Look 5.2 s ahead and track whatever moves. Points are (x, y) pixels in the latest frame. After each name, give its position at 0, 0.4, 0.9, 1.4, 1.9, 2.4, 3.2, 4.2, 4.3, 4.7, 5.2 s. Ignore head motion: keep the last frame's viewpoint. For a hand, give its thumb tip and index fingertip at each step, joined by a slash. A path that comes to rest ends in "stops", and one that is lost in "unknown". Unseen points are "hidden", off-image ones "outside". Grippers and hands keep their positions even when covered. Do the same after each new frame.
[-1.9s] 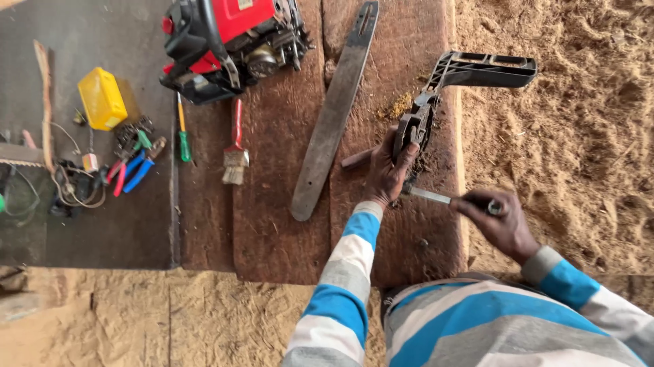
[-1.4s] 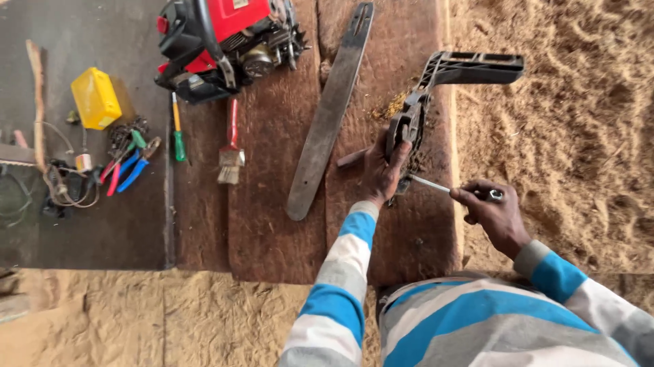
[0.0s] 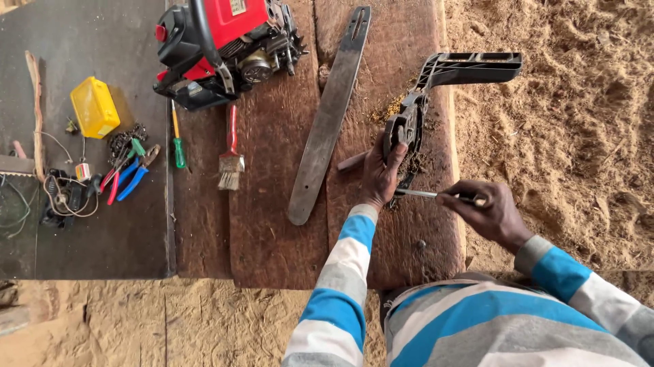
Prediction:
metal T-shaped screwdriver wrench: (446, 197) (448, 192) (444, 195) (447, 192) (454, 195) (449, 206) (449, 195) (448, 179) (450, 177) (444, 181) (450, 172)
right hand: (442, 200)/(444, 200) (444, 193)/(445, 192) (442, 199)/(443, 199) (445, 192)/(446, 194) (454, 199)/(456, 200) (449, 208)/(449, 209) (449, 193)/(452, 196) (444, 178)/(449, 179) (446, 174)/(452, 177) (446, 179)/(453, 179) (452, 172)/(458, 175)

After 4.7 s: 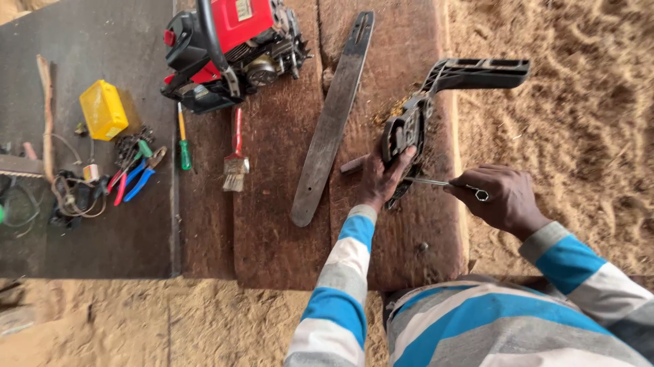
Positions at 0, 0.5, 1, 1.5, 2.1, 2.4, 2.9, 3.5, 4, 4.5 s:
metal T-shaped screwdriver wrench: (447, 183) (453, 174) (462, 171) (454, 184) (448, 195) (441, 195) (431, 200) (443, 192) (433, 189) (429, 199)
left hand: (412, 150)/(403, 132) (413, 148)/(401, 133) (408, 146)/(404, 140) (407, 151)/(400, 139) (407, 151)/(402, 145) (401, 149)/(397, 138) (402, 149)/(395, 130) (397, 149)/(376, 122) (394, 147)/(384, 126) (402, 150)/(392, 125)
right hand: (449, 181)/(455, 182) (454, 174)/(461, 177) (463, 169)/(464, 172) (457, 182)/(451, 182) (454, 191)/(449, 194) (450, 199)/(448, 198) (441, 204)/(441, 204) (448, 198)/(449, 193) (437, 191)/(438, 189) (432, 206)/(436, 207)

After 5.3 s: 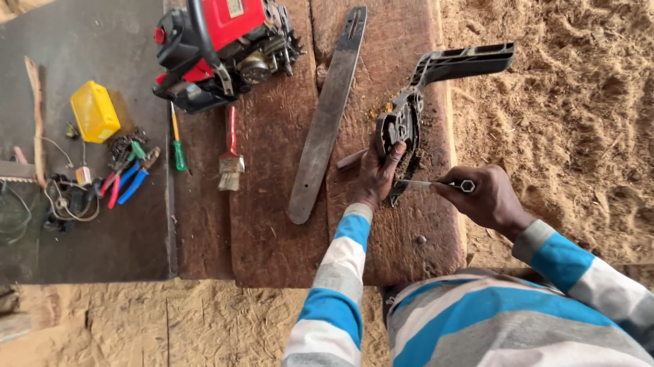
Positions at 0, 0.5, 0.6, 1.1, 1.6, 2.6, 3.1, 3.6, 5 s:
black chainsaw clutch cover with brake handle: (405, 111) (403, 111) (402, 112) (401, 112) (392, 112) (400, 112) (397, 110) (399, 109) (419, 107)
metal T-shaped screwdriver wrench: (433, 185) (429, 189) (424, 195) (422, 190) (423, 195) (424, 184) (432, 184) (455, 165) (473, 177)
left hand: (402, 144)/(394, 125) (399, 143)/(390, 122) (396, 144)/(383, 117) (395, 144)/(381, 117) (382, 142)/(356, 128) (397, 145)/(388, 124) (396, 142)/(384, 122) (389, 140)/(380, 121) (418, 143)/(409, 124)
right hand: (434, 190)/(437, 189) (431, 191)/(433, 192) (426, 195)/(430, 196) (422, 192)/(430, 193) (426, 200)/(431, 199) (430, 187)/(434, 188) (440, 189)/(440, 181) (466, 167)/(460, 169) (477, 181)/(478, 183)

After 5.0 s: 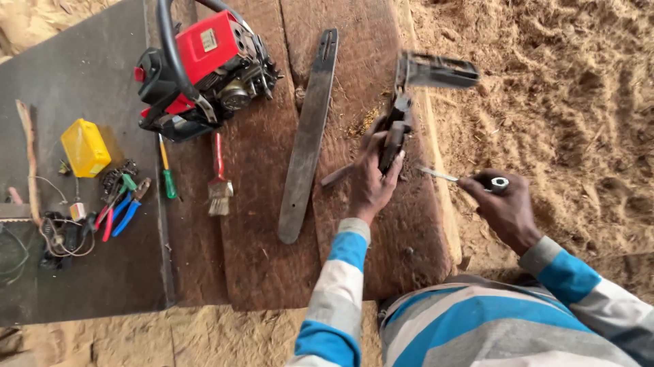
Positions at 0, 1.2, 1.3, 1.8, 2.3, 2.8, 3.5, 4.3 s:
black chainsaw clutch cover with brake handle: (399, 118) (410, 141) (409, 135) (408, 135) (412, 140) (410, 138) (407, 132) (423, 105)
metal T-shaped screwdriver wrench: (460, 181) (491, 174) (493, 175) (491, 176) (483, 178) (480, 181) (480, 180) (484, 145)
left hand: (402, 153)/(391, 135) (409, 171)/(404, 150) (400, 174)/(402, 145) (409, 173)/(403, 143) (398, 178)/(404, 148) (407, 173)/(404, 147) (403, 174)/(398, 143) (430, 157)/(413, 122)
right hand: (464, 185)/(466, 186) (500, 172)/(492, 179) (502, 172)/(491, 179) (499, 175)/(489, 179) (493, 175)/(485, 184) (485, 178)/(478, 191) (485, 181)/(478, 187) (464, 132)/(454, 115)

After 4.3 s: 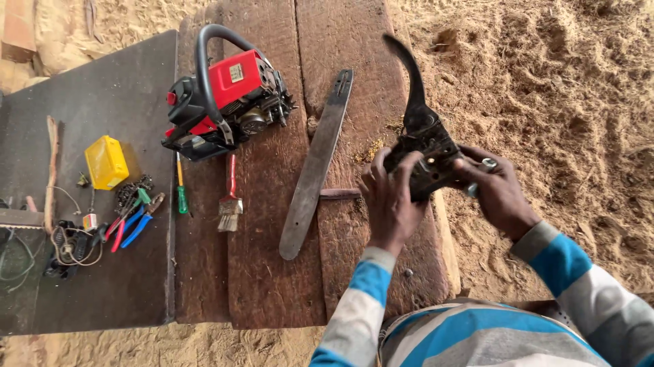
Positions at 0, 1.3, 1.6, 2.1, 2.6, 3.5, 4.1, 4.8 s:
black chainsaw clutch cover with brake handle: (424, 139) (368, 186) stops
metal T-shaped screwdriver wrench: (480, 177) (425, 191) (421, 198) (413, 209) (408, 210) (412, 207) (414, 207) (418, 205)
left hand: (430, 187)/(414, 153) (330, 152)/(353, 163) (328, 157)/(352, 165) (339, 151)/(361, 158) (336, 151)/(357, 158) (341, 154)/(363, 163) (340, 155)/(363, 163) (335, 160)/(356, 167)
right hand: (461, 165)/(452, 149) (431, 200)/(426, 197) (428, 206)/(423, 204) (421, 220)/(417, 206) (418, 229)/(411, 204) (421, 230)/(413, 203) (419, 228)/(416, 208) (421, 218)/(419, 209)

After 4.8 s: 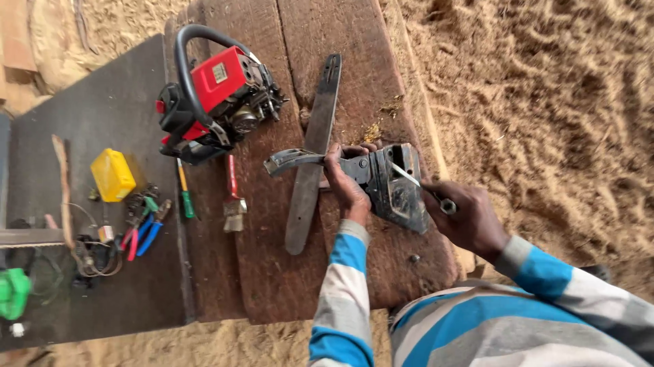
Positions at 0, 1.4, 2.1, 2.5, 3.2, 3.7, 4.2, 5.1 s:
black chainsaw clutch cover with brake handle: (371, 173) (363, 157) (366, 154) (372, 152) (379, 147) (384, 142) stops
metal T-shaped screwdriver wrench: (422, 187) (441, 168) (439, 176) (434, 186) (445, 157) (444, 172) (447, 171) (456, 152)
left hand: (333, 149)/(355, 154) (352, 145)/(355, 144) (358, 139)/(359, 138) (365, 133)/(363, 135) (381, 125)/(376, 131) (389, 122)/(384, 129) (395, 122)/(390, 124) (388, 123)/(385, 127)
right hand: (426, 200)/(424, 190) (453, 170)/(456, 176) (449, 180)/(452, 191) (439, 196)/(437, 196) (449, 173)/(447, 169) (452, 184)/(447, 179) (456, 181)/(450, 174) (459, 168)/(459, 163)

